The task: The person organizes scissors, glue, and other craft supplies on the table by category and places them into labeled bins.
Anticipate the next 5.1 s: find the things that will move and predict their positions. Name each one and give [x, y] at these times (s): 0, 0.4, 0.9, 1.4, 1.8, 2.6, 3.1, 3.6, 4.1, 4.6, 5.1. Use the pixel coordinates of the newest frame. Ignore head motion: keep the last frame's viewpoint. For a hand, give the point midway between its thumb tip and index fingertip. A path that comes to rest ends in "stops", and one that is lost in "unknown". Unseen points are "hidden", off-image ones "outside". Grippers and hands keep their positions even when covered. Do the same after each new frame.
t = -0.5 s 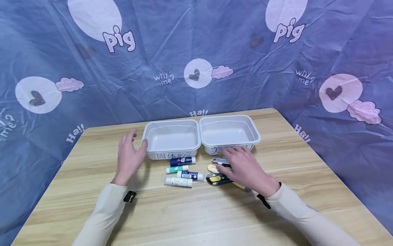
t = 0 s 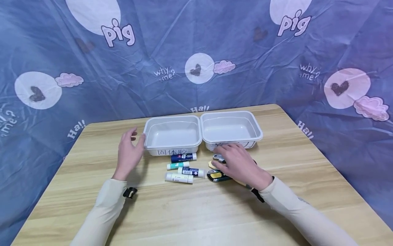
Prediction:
blue glue stick with white ends: [191, 172] [191, 172] [191, 172] [191, 172] [189, 173] [189, 171] [190, 168] [189, 164] [189, 160] [186, 154] [184, 148]
right hand: [217, 158] [208, 160] [201, 165] [201, 168] [200, 172] [200, 170] [200, 167] [201, 163] [199, 159] [198, 154] [196, 148]

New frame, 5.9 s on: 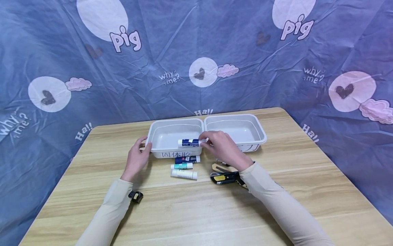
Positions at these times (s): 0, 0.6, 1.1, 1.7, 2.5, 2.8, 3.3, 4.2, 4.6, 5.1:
right hand: [203, 144] [203, 143] [203, 142] [203, 141] [204, 141] [201, 146] [196, 157] [193, 175] [193, 177] [192, 180]

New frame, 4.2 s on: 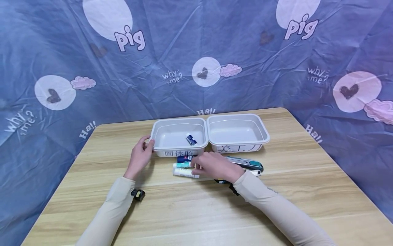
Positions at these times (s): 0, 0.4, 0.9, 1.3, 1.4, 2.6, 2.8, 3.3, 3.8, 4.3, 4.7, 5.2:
white glue stick: [186, 173] [186, 173] [186, 174] [186, 175] [186, 175] [185, 175] [185, 174] [185, 173] [185, 170] [185, 167] [185, 163] [185, 160]
right hand: [195, 174] [195, 176] [194, 179] [193, 179] [193, 179] [193, 179] [194, 178] [192, 176] [192, 171] [193, 168] [194, 164] [194, 161]

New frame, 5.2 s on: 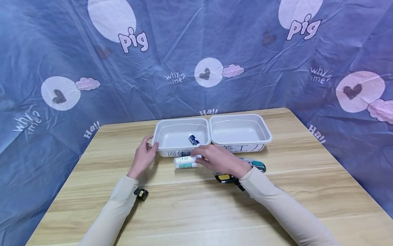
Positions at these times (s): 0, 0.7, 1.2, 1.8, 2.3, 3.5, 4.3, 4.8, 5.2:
white glue stick: [187, 160] [189, 157] [190, 154] [193, 149] [194, 146] [199, 142] hidden hidden hidden
right hand: [197, 161] [198, 158] [199, 155] [202, 150] [204, 147] [207, 140] [208, 142] [198, 159] [196, 167]

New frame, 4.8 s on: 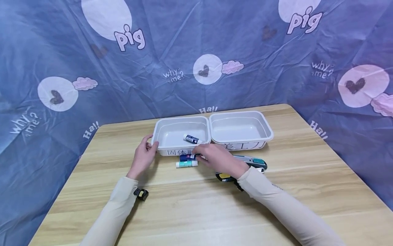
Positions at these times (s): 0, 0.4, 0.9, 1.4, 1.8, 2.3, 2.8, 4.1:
green and white glue stick: [187, 164] [187, 164] [187, 164] [187, 167] [186, 170] stops
right hand: [198, 158] [196, 166] [197, 169] [196, 171] [195, 175] [197, 177] [199, 177] [198, 174]

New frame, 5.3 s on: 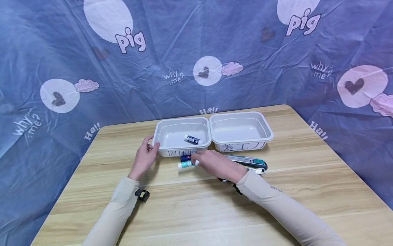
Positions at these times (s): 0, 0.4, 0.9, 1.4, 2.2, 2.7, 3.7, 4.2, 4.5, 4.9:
green and white glue stick: [188, 164] [188, 160] [190, 155] [191, 150] [196, 142] [197, 141] [198, 141] [192, 144] stops
right hand: [198, 167] [199, 162] [201, 157] [203, 152] [208, 144] [210, 143] [211, 142] [211, 142] [210, 142] [206, 145]

